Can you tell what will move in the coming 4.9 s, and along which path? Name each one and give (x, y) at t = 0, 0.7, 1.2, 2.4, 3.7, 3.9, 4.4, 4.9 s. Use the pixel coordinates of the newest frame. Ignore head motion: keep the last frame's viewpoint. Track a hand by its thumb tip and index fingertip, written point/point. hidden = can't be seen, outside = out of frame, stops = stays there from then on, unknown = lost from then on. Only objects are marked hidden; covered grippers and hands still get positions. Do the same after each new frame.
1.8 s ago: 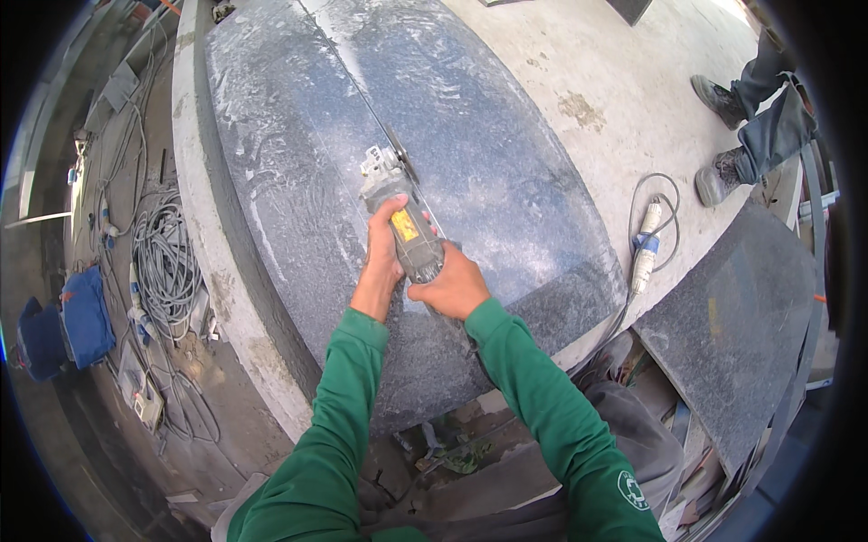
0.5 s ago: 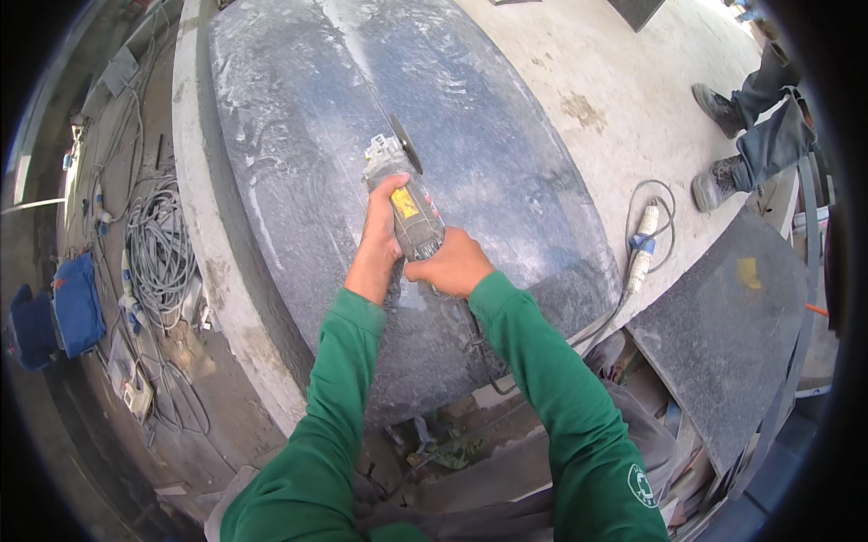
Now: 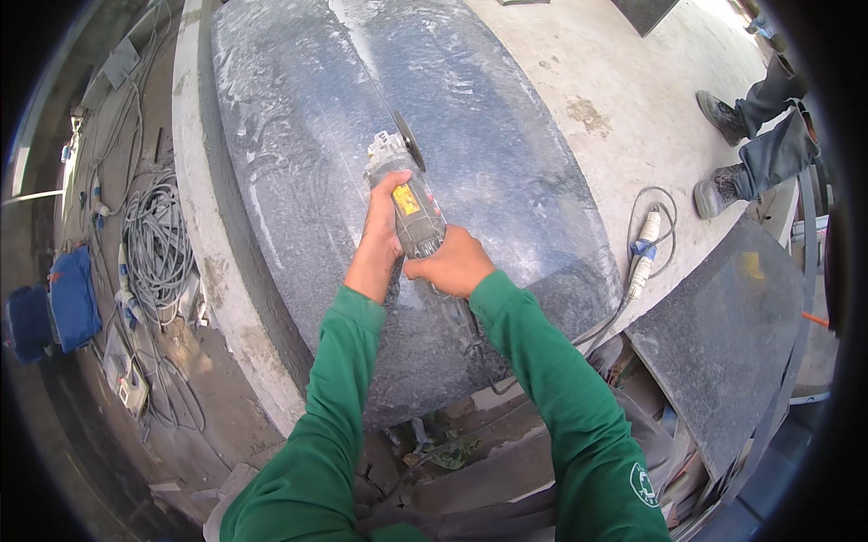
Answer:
left hand: (404, 168)/(416, 177) (406, 172)/(419, 184) (400, 162)/(415, 175) (410, 179)/(424, 192) (411, 181)/(422, 191) (413, 185)/(425, 196) (402, 161)/(415, 173) (403, 168)/(417, 180)
right hand: (407, 268)/(421, 252) (412, 272)/(421, 256) (404, 264)/(417, 246) (415, 283)/(421, 266) (415, 283)/(424, 267) (417, 289)/(424, 268) (407, 258)/(419, 246) (408, 268)/(421, 254)

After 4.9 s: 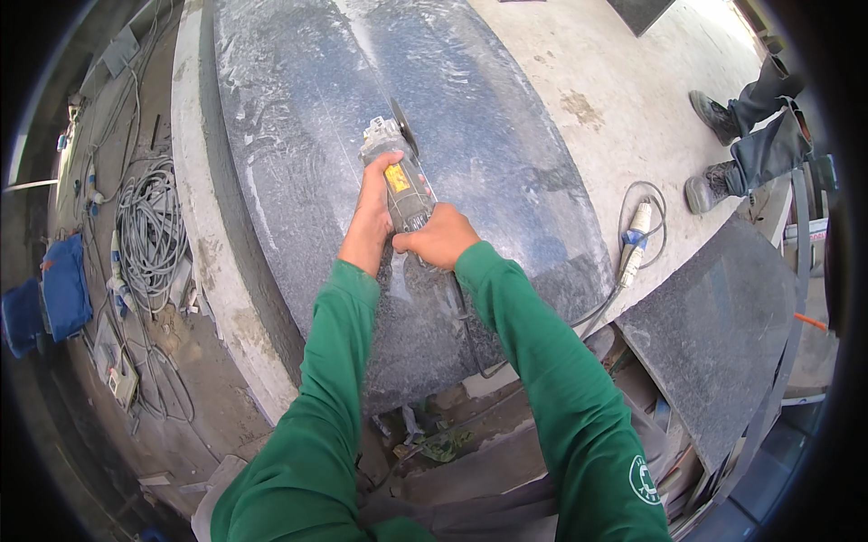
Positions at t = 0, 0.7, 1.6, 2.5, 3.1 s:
grey angle grinder with yellow label: (399, 173) (413, 203) (402, 178) (415, 204) (419, 207)
left hand: (399, 152)/(412, 166) (412, 177)/(423, 188) (402, 158)/(412, 170) (415, 180)/(424, 190) (416, 179)/(424, 190)
right hand: (402, 248)/(415, 237) (413, 279)/(422, 260) (405, 253)/(415, 242) (415, 278)/(424, 260) (417, 278)/(423, 259)

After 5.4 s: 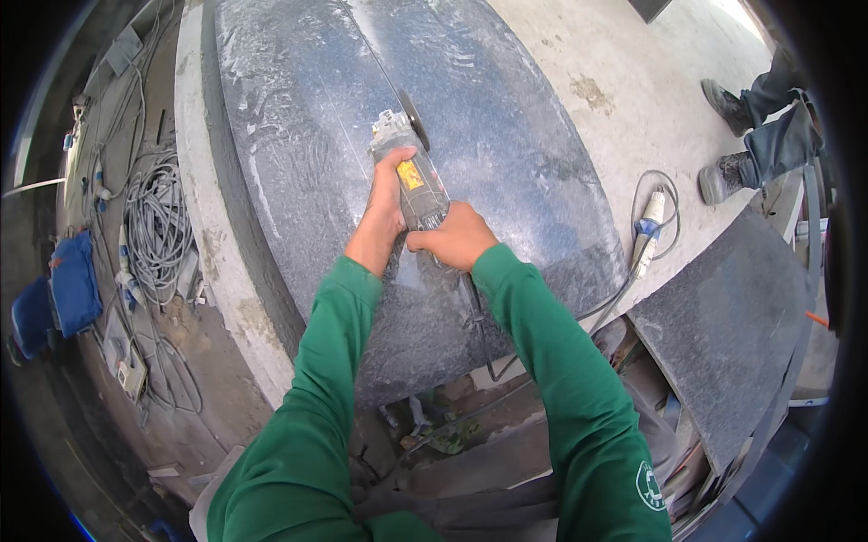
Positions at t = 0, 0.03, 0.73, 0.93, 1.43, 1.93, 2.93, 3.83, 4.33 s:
grey angle grinder with yellow label: (412, 171) (413, 176) (418, 182) (422, 189) (426, 194) stops
left hand: (410, 147)/(422, 162) (411, 151)/(424, 165) (416, 159)/(430, 172) (421, 164)/(433, 176) (424, 166)/(434, 178) (429, 175)/(438, 184) (432, 178)/(439, 189) (427, 171)/(436, 182) (428, 173)/(437, 184)
right hand: (414, 246)/(428, 234) (416, 250)/(429, 237) (418, 260)/(432, 245) (423, 267)/(436, 250) (422, 270)/(435, 249) (429, 276)/(438, 254) stops

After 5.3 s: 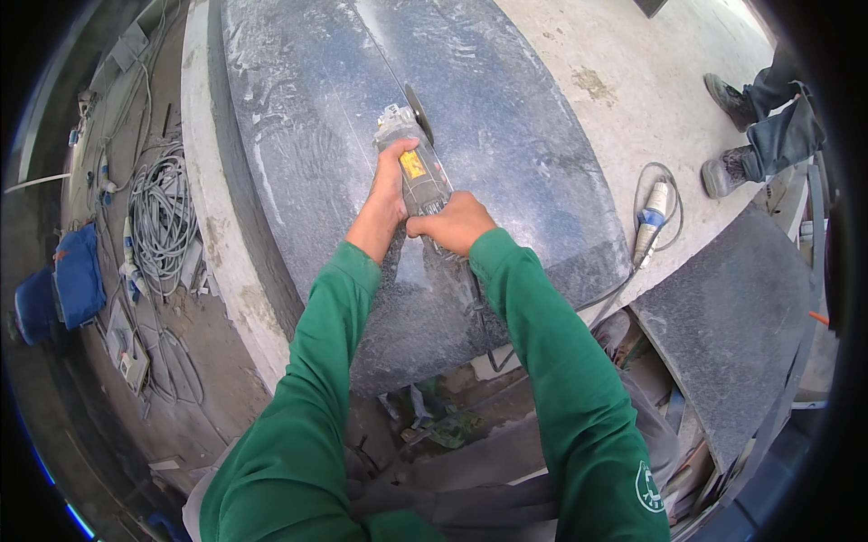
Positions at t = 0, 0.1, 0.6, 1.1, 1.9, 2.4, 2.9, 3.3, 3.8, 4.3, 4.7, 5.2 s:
grey angle grinder with yellow label: (415, 161) (418, 169) (416, 163) (436, 200) (419, 166) (430, 180) (439, 206) (444, 213) (424, 176) (424, 175) (441, 212) (447, 223)
left hand: (415, 139)/(426, 153) (417, 146)/(430, 160) (416, 140)/(429, 154) (436, 175)/(446, 188) (417, 142)/(429, 156) (429, 158)/(440, 170) (439, 182)/(447, 192) (441, 189)/(453, 201) (423, 152)/(437, 167) (422, 152)/(435, 166) (440, 189)/(450, 198) (446, 197)/(458, 209)
right hand: (418, 233)/(432, 226) (423, 242)/(436, 232) (415, 236)/(436, 227) (438, 277)/(447, 259) (420, 241)/(437, 232) (432, 255)/(443, 243) (442, 284)/(451, 270) (447, 292)/(457, 274) (427, 250)/(442, 241) (424, 249)/(440, 238) (444, 290)/(453, 271) (448, 299)/(458, 281)

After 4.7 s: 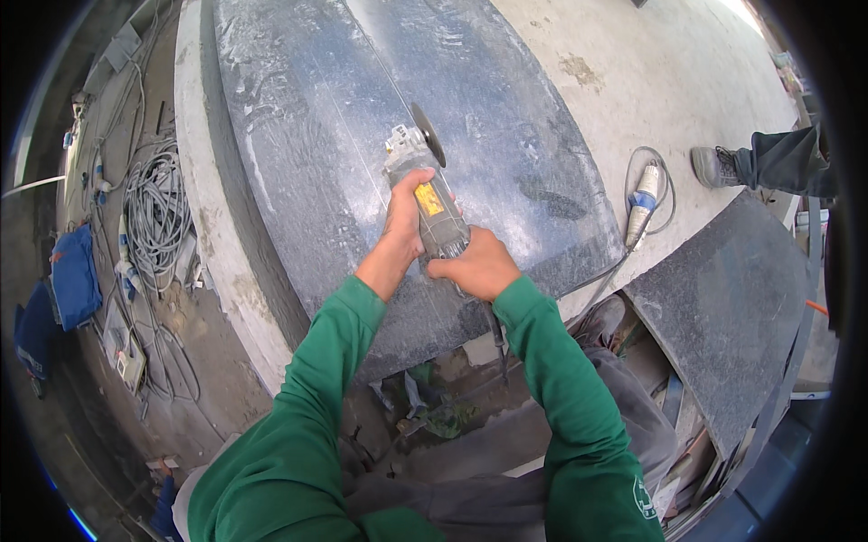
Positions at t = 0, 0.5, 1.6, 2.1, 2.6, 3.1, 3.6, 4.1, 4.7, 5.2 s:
grey angle grinder with yellow label: (430, 194) (436, 204) (423, 179) (419, 170) (435, 201) (420, 173) (432, 202) (433, 199) (440, 212) (424, 179)
left hand: (428, 171)/(439, 181) (434, 178)/(447, 191) (422, 157)/(434, 169) (419, 147)/(431, 159) (434, 177)/(444, 187) (419, 152)/(431, 163) (432, 179)/(442, 191) (431, 175)/(442, 186) (439, 188)/(449, 198) (423, 156)/(436, 170)
right hand: (433, 270)/(443, 252) (437, 279)/(448, 262) (426, 255)/(439, 242) (422, 242)/(435, 233) (438, 279)/(446, 259) (424, 247)/(437, 236) (437, 281)/(446, 264) (434, 274)/(445, 258) (443, 288)/(454, 270) (425, 253)/(441, 242)

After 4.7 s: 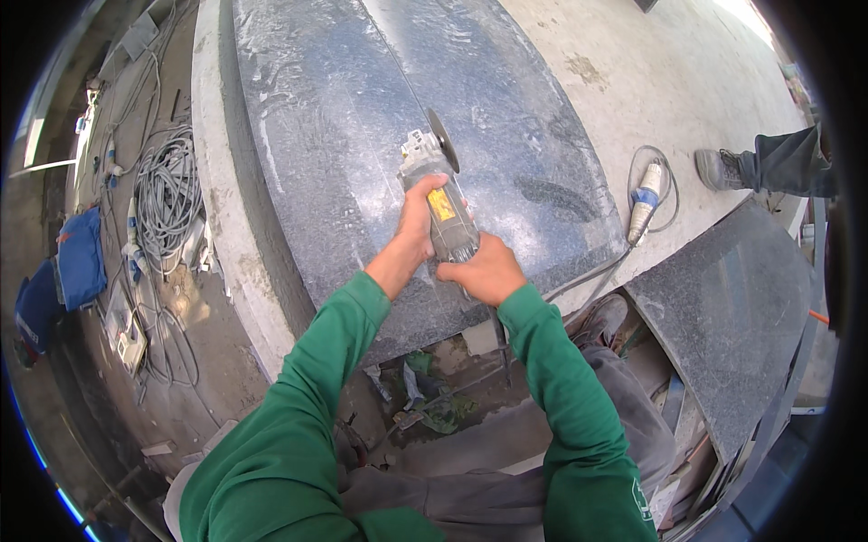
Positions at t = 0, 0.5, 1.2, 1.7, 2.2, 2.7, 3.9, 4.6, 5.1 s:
grey angle grinder with yellow label: (442, 198) (428, 166) (429, 159) (442, 198) (450, 210) (428, 164) (447, 210) (447, 209) (439, 190)
left hand: (442, 175)/(452, 187) (428, 144)/(440, 159) (427, 139)/(440, 153) (443, 175)/(452, 185) (449, 188)/(458, 198) (427, 142)/(439, 156) (447, 187)/(457, 198) (445, 186)/(457, 199) (438, 167)/(449, 181)
right hand: (443, 271)/(455, 255) (426, 236)/(443, 228) (427, 232)/(446, 226) (441, 270)/(452, 255) (451, 285)/(460, 270) (428, 234)/(446, 227) (448, 284)/(460, 268) (447, 286)/(458, 271) (437, 265)/(451, 253)

